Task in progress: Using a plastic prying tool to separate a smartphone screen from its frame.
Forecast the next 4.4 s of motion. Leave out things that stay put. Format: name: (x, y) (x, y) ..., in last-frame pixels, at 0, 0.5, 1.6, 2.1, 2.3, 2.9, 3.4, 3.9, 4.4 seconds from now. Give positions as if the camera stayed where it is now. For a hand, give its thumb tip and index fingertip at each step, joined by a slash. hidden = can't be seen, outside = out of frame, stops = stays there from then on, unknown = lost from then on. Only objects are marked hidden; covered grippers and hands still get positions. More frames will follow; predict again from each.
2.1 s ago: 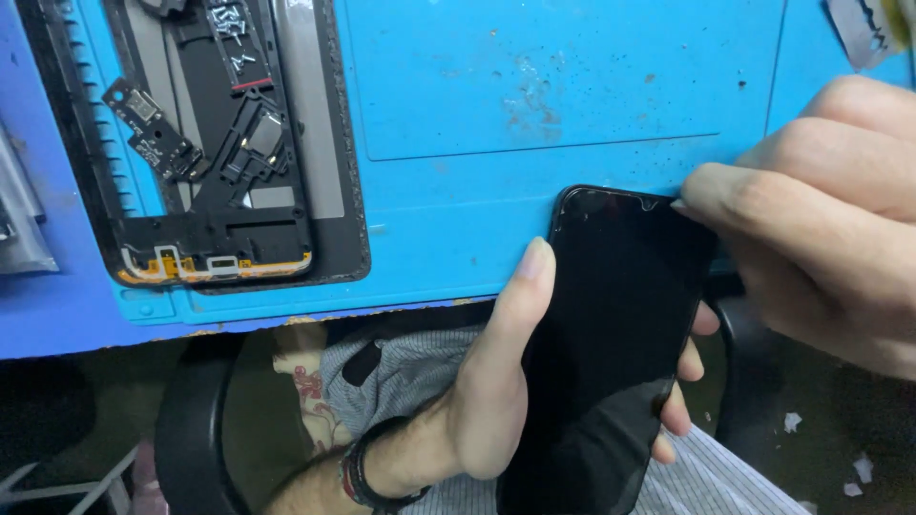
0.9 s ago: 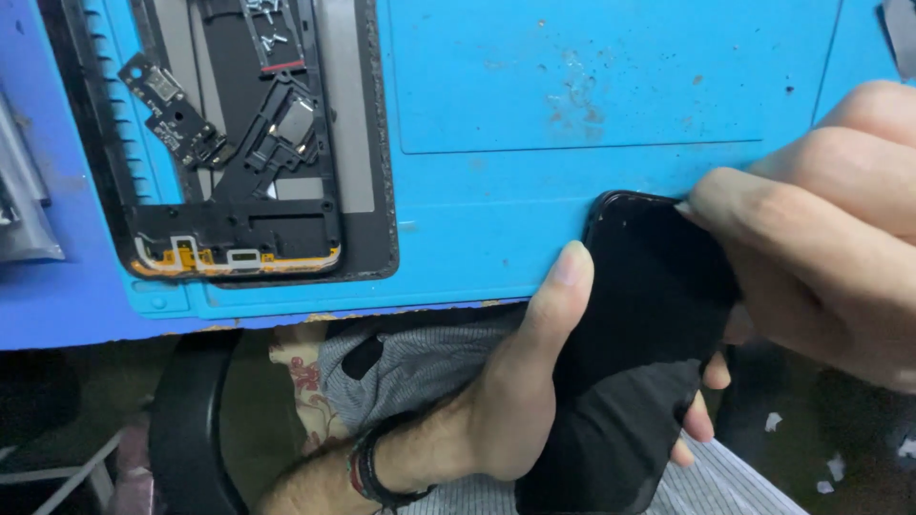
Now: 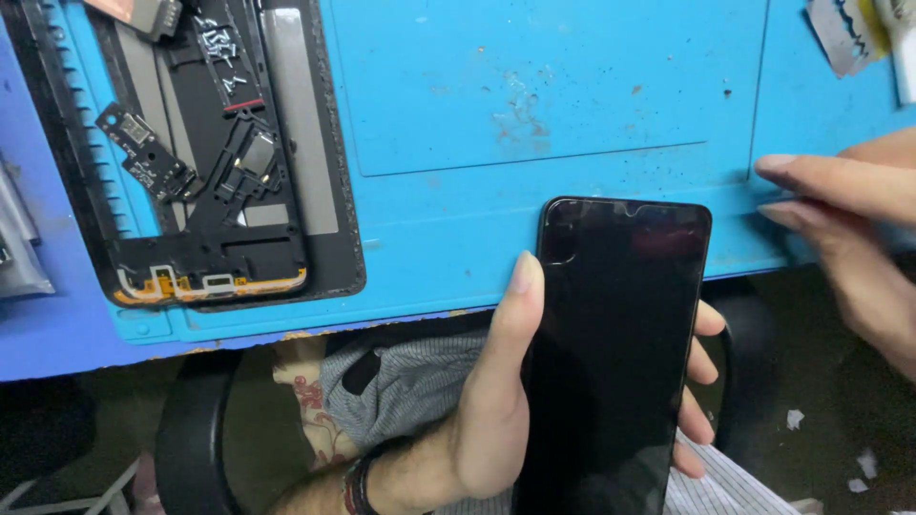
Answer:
small blue plastic prying pick: (777, 179) (745, 207) (725, 220) (711, 218) (709, 220) (660, 222) (698, 219) (728, 217) (709, 210)
left hand: (528, 251)/(716, 326) (531, 266)/(711, 319) (537, 262)/(706, 315) (540, 268)/(704, 333) (539, 270)/(701, 338) (539, 273)/(701, 315) (547, 262)/(706, 317) (547, 261)/(700, 322) (546, 264)/(700, 322)
right hand: (783, 204)/(763, 164) (764, 223)/(729, 173) (753, 255)/(729, 195) (752, 233)/(713, 198) (746, 237)/(710, 204) (698, 244)/(668, 202) (778, 269)/(738, 193) (744, 220)/(745, 243) (756, 276)/(710, 187)

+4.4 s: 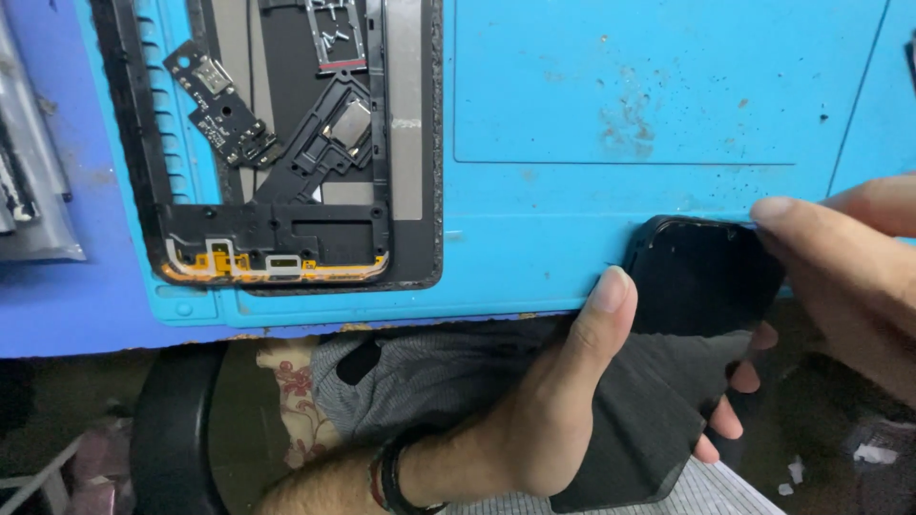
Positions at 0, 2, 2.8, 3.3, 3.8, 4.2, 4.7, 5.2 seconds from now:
small blue plastic prying pick: (759, 229) hidden (782, 227) (761, 220) (739, 218) (758, 215) (754, 222) (776, 219)
right hand: (796, 297)/(766, 207) (816, 326)/(784, 229) (796, 251)/(789, 216) (780, 232)/(772, 206) (756, 218)/(751, 218) (783, 238)/(759, 207) (769, 245)/(765, 210) (789, 289)/(785, 207)

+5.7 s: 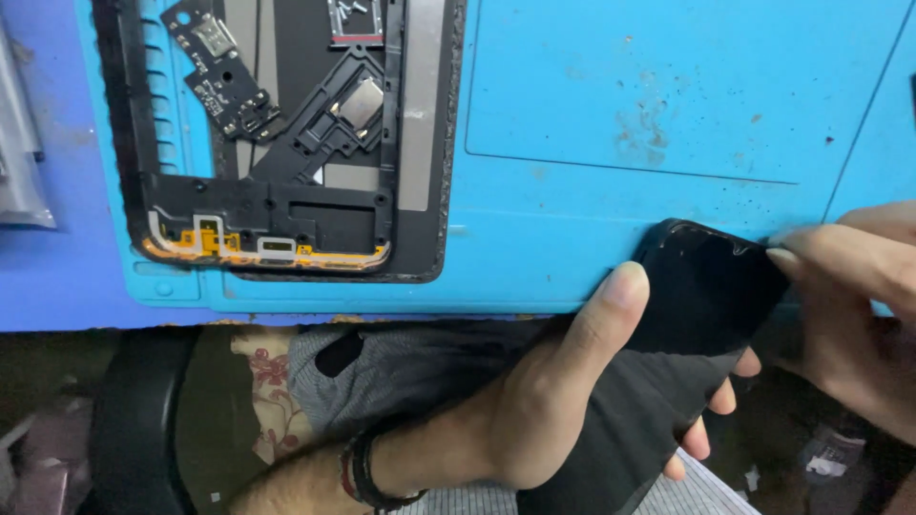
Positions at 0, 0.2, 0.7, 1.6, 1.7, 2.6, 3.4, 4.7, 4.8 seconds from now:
small blue plastic prying pick: (771, 245) (754, 238) (760, 238) (757, 242) (750, 241) (779, 251) (734, 237) (766, 218) (742, 227)
right hand: (764, 314)/(781, 242) (778, 267)/(762, 230) (795, 268)/(774, 238) (776, 276)/(765, 239) (775, 269)/(762, 236) (806, 295)/(799, 253) (750, 245)/(748, 233) (766, 239)/(755, 202) (756, 237)/(739, 229)

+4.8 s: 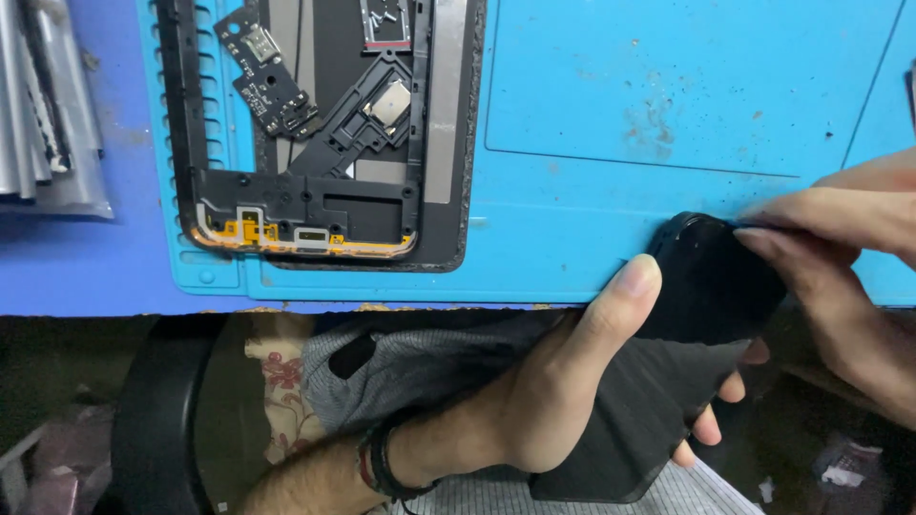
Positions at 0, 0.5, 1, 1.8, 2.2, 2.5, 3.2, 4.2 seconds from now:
black smartphone: (664, 358) (659, 364) (676, 359) (723, 438) (836, 424) outside hidden hidden
small blue plastic prying pick: (744, 222) (730, 218) (816, 208) outside outside outside outside outside
left hand: (645, 255)/(755, 358) (651, 258)/(742, 382) (648, 257)/(768, 347) (680, 298)/(855, 397) (890, 292)/(897, 403) unknown
right hand: (759, 230)/(742, 224) (743, 252)/(745, 206) unknown

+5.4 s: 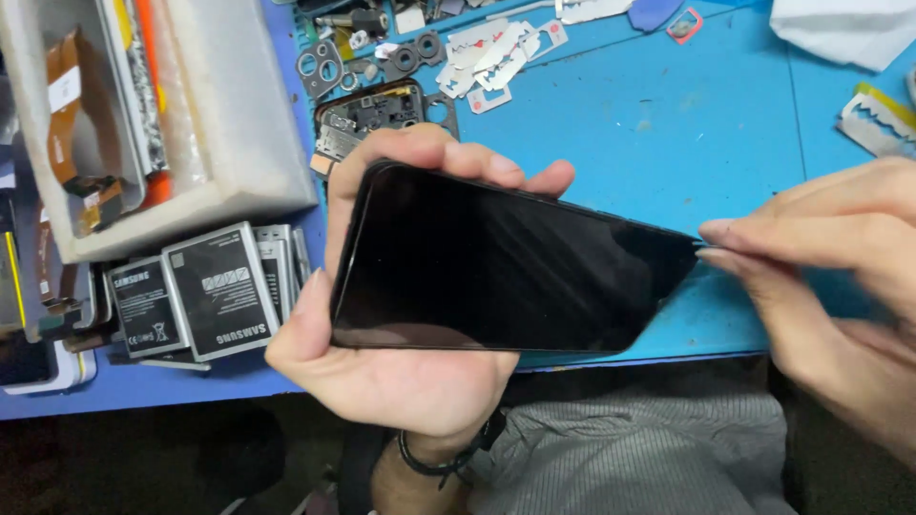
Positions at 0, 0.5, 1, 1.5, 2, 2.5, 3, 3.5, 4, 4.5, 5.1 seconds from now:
black smartphone: (508, 265) (515, 265) (497, 278) (493, 284) (487, 297) (500, 297) (538, 274) (566, 221) (539, 196) (511, 168) (512, 153)
small blue plastic prying pick: (703, 243) (649, 241) (655, 246) (665, 249) (650, 240) (649, 235) (666, 222) (676, 215) (658, 201) (621, 161) (569, 80)
left hand: (319, 284)/(430, 156) (335, 288)/(445, 178) (317, 309)/(438, 200) (311, 317)/(435, 202) (297, 344)/(432, 188) (307, 343)/(425, 194) (337, 210)/(474, 90) (400, 141)/(501, 34) (387, 130)/(470, 40) (374, 107)/(462, 34) (369, 85)/(475, 14)
right hand: (707, 241)/(725, 227) (653, 246)/(667, 227) (661, 248)/(678, 233) (675, 269)/(674, 234) (669, 241)/(664, 237) (649, 232)/(659, 229) (667, 224)/(687, 218) (688, 191)/(703, 205) (675, 179)/(676, 208) (631, 129)/(641, 166) (592, 43)/(599, 97)

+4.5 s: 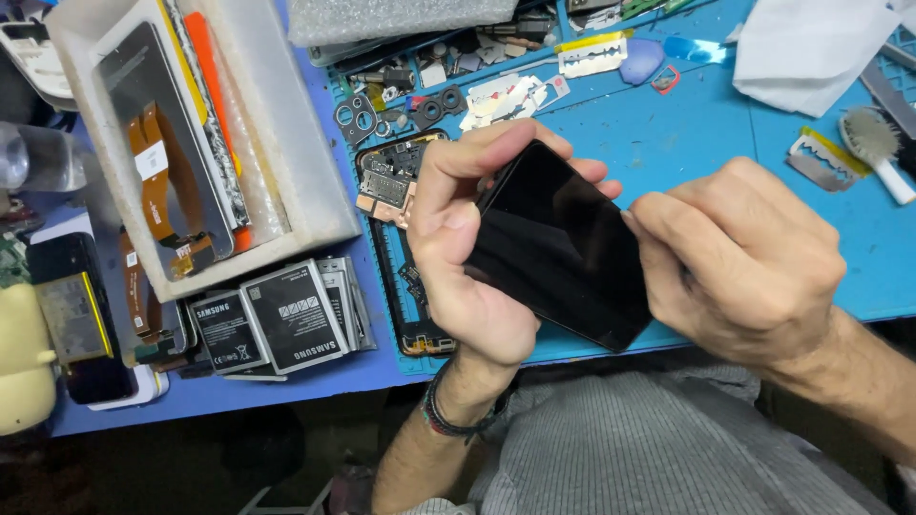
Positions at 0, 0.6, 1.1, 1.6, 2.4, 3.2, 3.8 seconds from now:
black smartphone: (563, 248) (571, 250) (569, 256) (577, 256) (596, 239) (587, 236) (582, 238)
small blue plastic prying pick: (628, 212) (593, 170) (581, 165) (602, 181) (677, 248) (660, 235) (608, 193)
left hand: (469, 213)/(521, 151) (481, 216)/(538, 153) (482, 230)/(535, 158) (482, 229)/(539, 157) (482, 226)/(524, 149) (470, 214)/(516, 140) (479, 229)/(531, 149)
right hand: (636, 190)/(644, 214) (610, 148)/(615, 180) (599, 140)/(603, 173) (599, 160)/(612, 175) (702, 240)/(689, 239) (684, 215)/(674, 237) (624, 167)/(623, 194)

